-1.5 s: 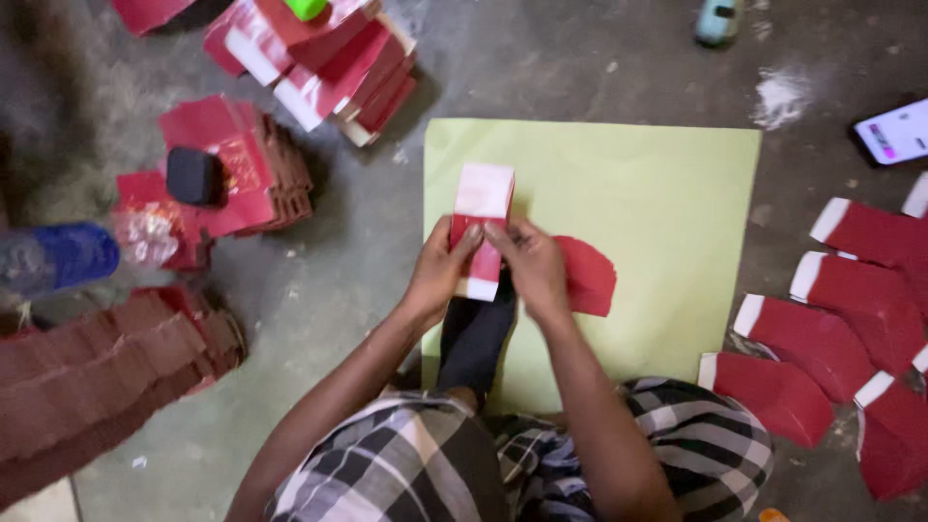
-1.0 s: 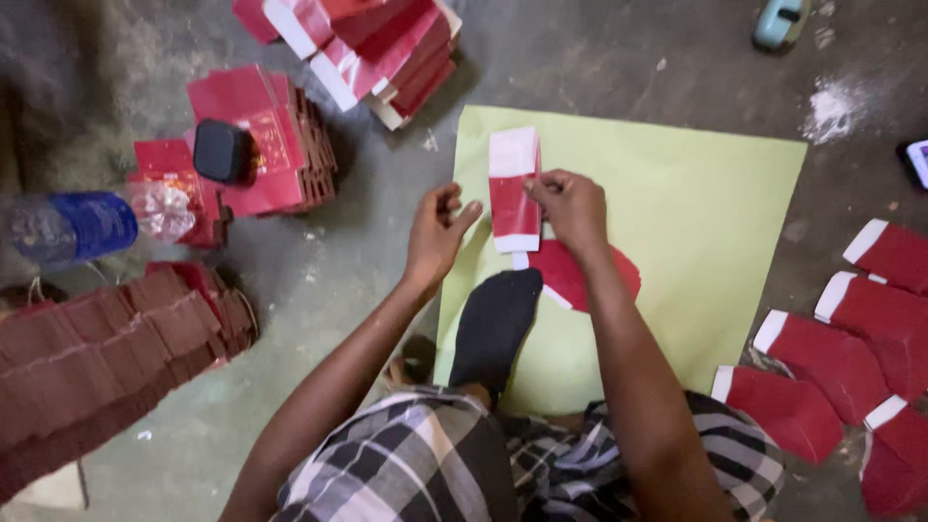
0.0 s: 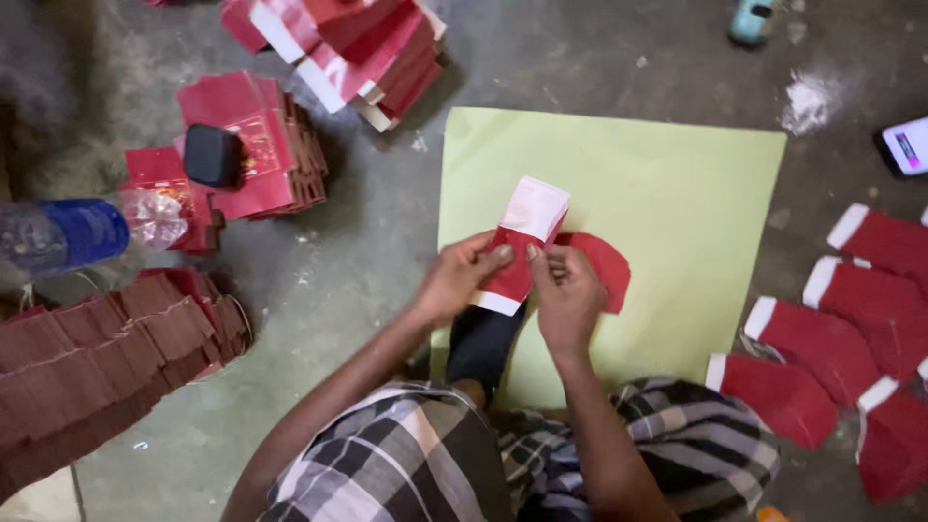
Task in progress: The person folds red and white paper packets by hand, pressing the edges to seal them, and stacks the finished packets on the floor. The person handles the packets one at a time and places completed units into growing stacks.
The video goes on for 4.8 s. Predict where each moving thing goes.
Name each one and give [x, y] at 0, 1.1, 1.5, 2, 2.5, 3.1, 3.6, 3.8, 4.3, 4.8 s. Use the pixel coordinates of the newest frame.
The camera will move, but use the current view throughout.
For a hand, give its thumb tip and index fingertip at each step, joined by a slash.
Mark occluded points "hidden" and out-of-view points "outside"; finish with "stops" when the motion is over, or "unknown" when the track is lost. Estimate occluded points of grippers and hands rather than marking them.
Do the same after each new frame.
bundle of red and white paper packets: [521, 246] [606, 381] [608, 363] [596, 342] [548, 229] [542, 262] [543, 269] [543, 280] [536, 272] [533, 274]
left hand: [511, 246]/[524, 232] [570, 386]/[580, 368] [566, 384]/[577, 370] [571, 346]/[582, 332] [511, 246]/[527, 224] [521, 260]/[516, 250] [522, 272]/[526, 247] [518, 299]/[527, 263] [516, 316]/[527, 266] [518, 321]/[526, 265]
right hand: [538, 243]/[545, 244] [602, 415]/[588, 410] [609, 377]/[618, 403] [598, 350]/[596, 342] [592, 296]/[598, 289] [590, 293]/[590, 282] [591, 293]/[586, 282] [597, 286]/[594, 277] [577, 264]/[582, 254] [573, 268]/[570, 259]

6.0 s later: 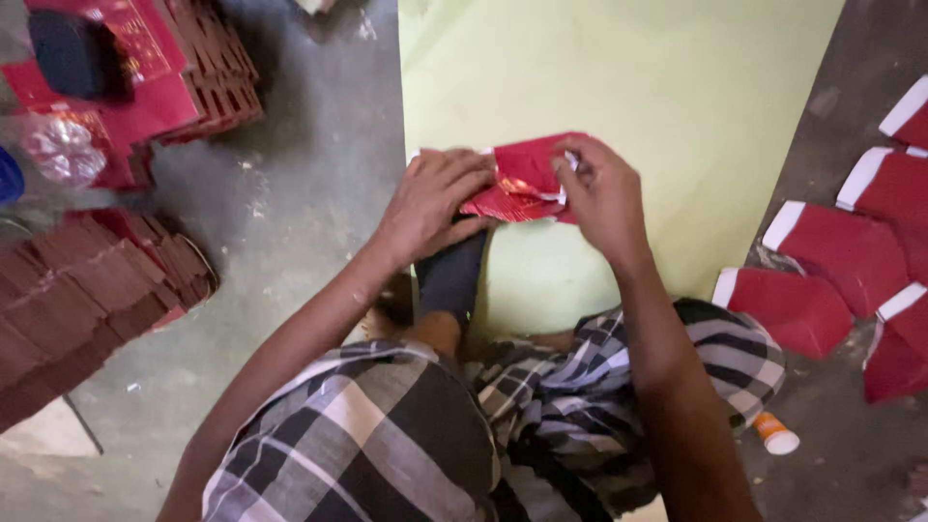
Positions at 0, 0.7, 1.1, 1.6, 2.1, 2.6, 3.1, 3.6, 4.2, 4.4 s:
right hand: [559, 163]/[564, 150] [553, 183]/[572, 152] [562, 162]/[558, 153] [549, 157]/[549, 141] [535, 165]/[542, 147] [530, 173]/[550, 140] [555, 163]/[563, 146] [544, 169]/[558, 147] [534, 168]/[547, 145] [519, 163]/[524, 137]

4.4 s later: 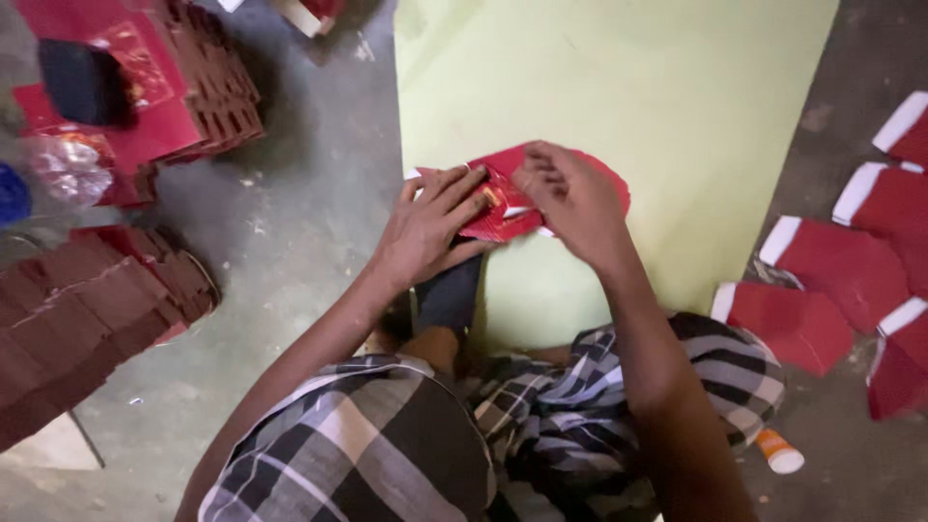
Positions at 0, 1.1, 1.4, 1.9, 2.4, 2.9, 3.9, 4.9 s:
bundle of red and white paper packets: [500, 194] [498, 184] [498, 171] [494, 174] [491, 177] [488, 176] [480, 175] [478, 173]
left hand: [489, 237]/[486, 186] [488, 234]/[485, 185] [485, 235]/[482, 175] [461, 215]/[482, 176] [460, 214]/[482, 180] [458, 216]/[479, 179] [452, 213]/[469, 175] [452, 212]/[461, 174]
right hand: [522, 172]/[527, 146] [516, 163]/[526, 141] [532, 167]/[542, 140] [526, 158]/[536, 137] [521, 158]/[535, 135] [515, 160]/[529, 135] [501, 157]/[523, 131] [506, 162]/[526, 141]

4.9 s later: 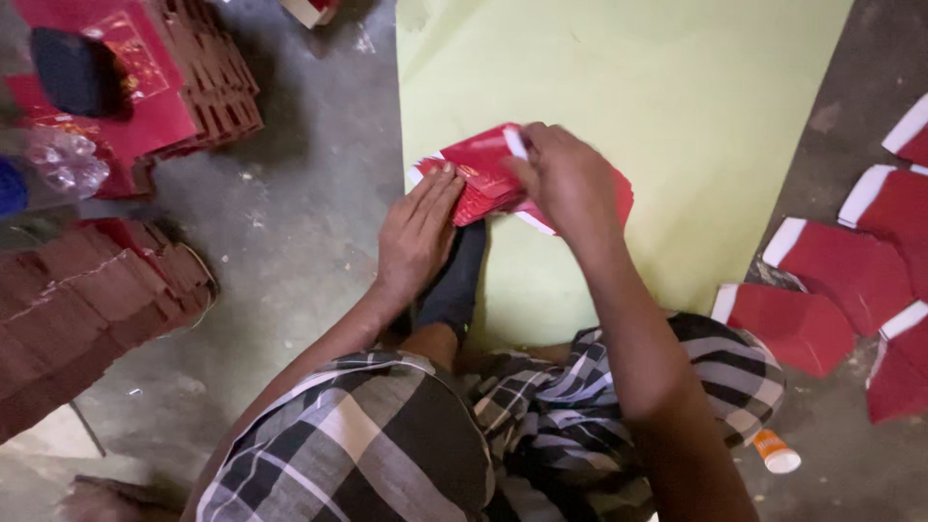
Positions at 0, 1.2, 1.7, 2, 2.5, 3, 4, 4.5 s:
bundle of red and white paper packets: [477, 173] [473, 172] [469, 171] [474, 169] [471, 166] [471, 168] [461, 160] [480, 158]
left hand: [452, 212]/[460, 174] [450, 215]/[456, 177] [447, 216]/[452, 175] [452, 214]/[448, 176] [446, 213]/[443, 171] [446, 210]/[446, 175] [443, 196]/[430, 156] [475, 189]/[453, 131]
right hand: [506, 162]/[525, 141] [489, 157]/[505, 131] [490, 159]/[506, 136] [506, 157]/[512, 137] [499, 148]/[507, 132] [500, 154]/[505, 131] [477, 159]/[483, 141] [494, 152]/[491, 128]

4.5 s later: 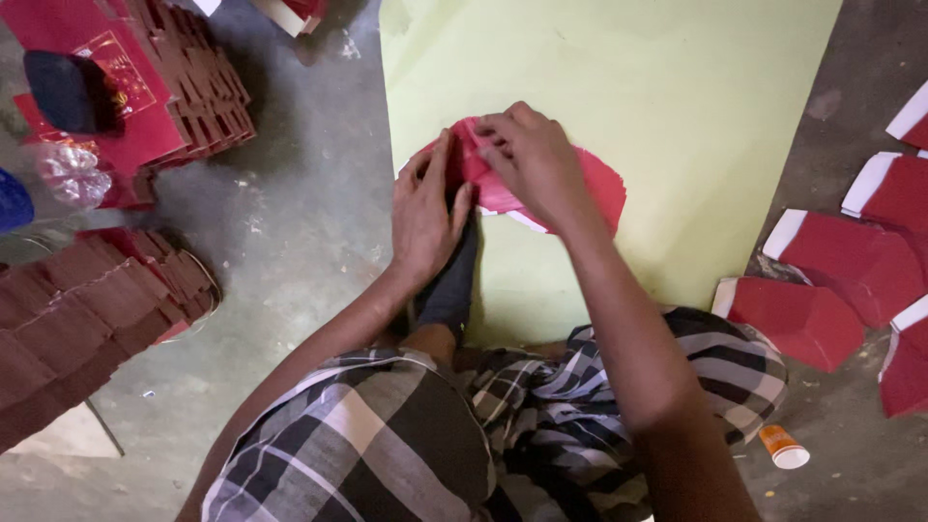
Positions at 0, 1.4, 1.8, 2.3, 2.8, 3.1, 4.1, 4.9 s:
bundle of red and white paper packets: [470, 161] [495, 175] [500, 156] [529, 192] [539, 210] [526, 229] [540, 245] [514, 189]
fanned batch of red paper packets: [592, 188] [570, 198] [518, 156] hidden hidden hidden hidden hidden
left hand: [467, 192]/[442, 136] [480, 178]/[446, 125] [487, 192]/[471, 136] [500, 226]/[518, 174] [504, 213]/[523, 161] [547, 238]/[519, 215] [526, 258]/[531, 225] [493, 172]/[504, 160]
right hand: [483, 154]/[479, 131] [556, 224]/[621, 190] [492, 186]/[532, 146] [532, 260]/[613, 191] [609, 186]/[581, 115] [587, 152]/[544, 191] [608, 233]/[663, 183] [535, 225]/[576, 164]

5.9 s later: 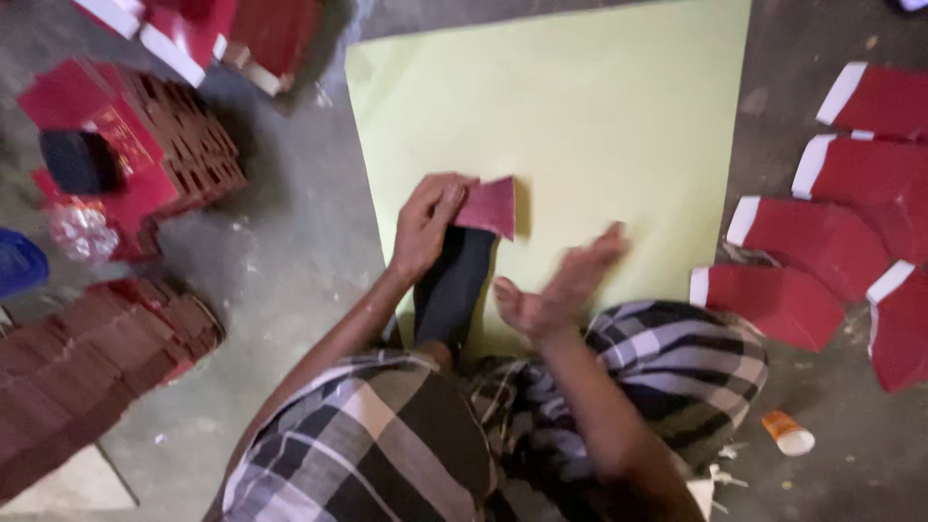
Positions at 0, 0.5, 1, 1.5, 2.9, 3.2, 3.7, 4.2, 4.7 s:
bundle of red and white paper packets: [484, 207] [487, 218] [481, 208] [488, 214] [479, 220] [486, 236] [520, 206] [503, 176] [480, 200]
left hand: [457, 196]/[470, 187] [464, 189]/[476, 187] [461, 179]/[464, 176] [484, 195]/[483, 189] [458, 199]/[460, 186] [490, 241]/[477, 200] [507, 227]/[489, 208] [494, 187]/[483, 175] [497, 197]/[487, 188]
right hand: [482, 252]/[541, 194] [517, 220]/[544, 159] [474, 229]/[500, 184] [471, 228]/[503, 190] [497, 227]/[532, 165] [552, 197]/[515, 169] [575, 178]/[534, 171] [606, 110]/[589, 101] [496, 147]/[516, 94]

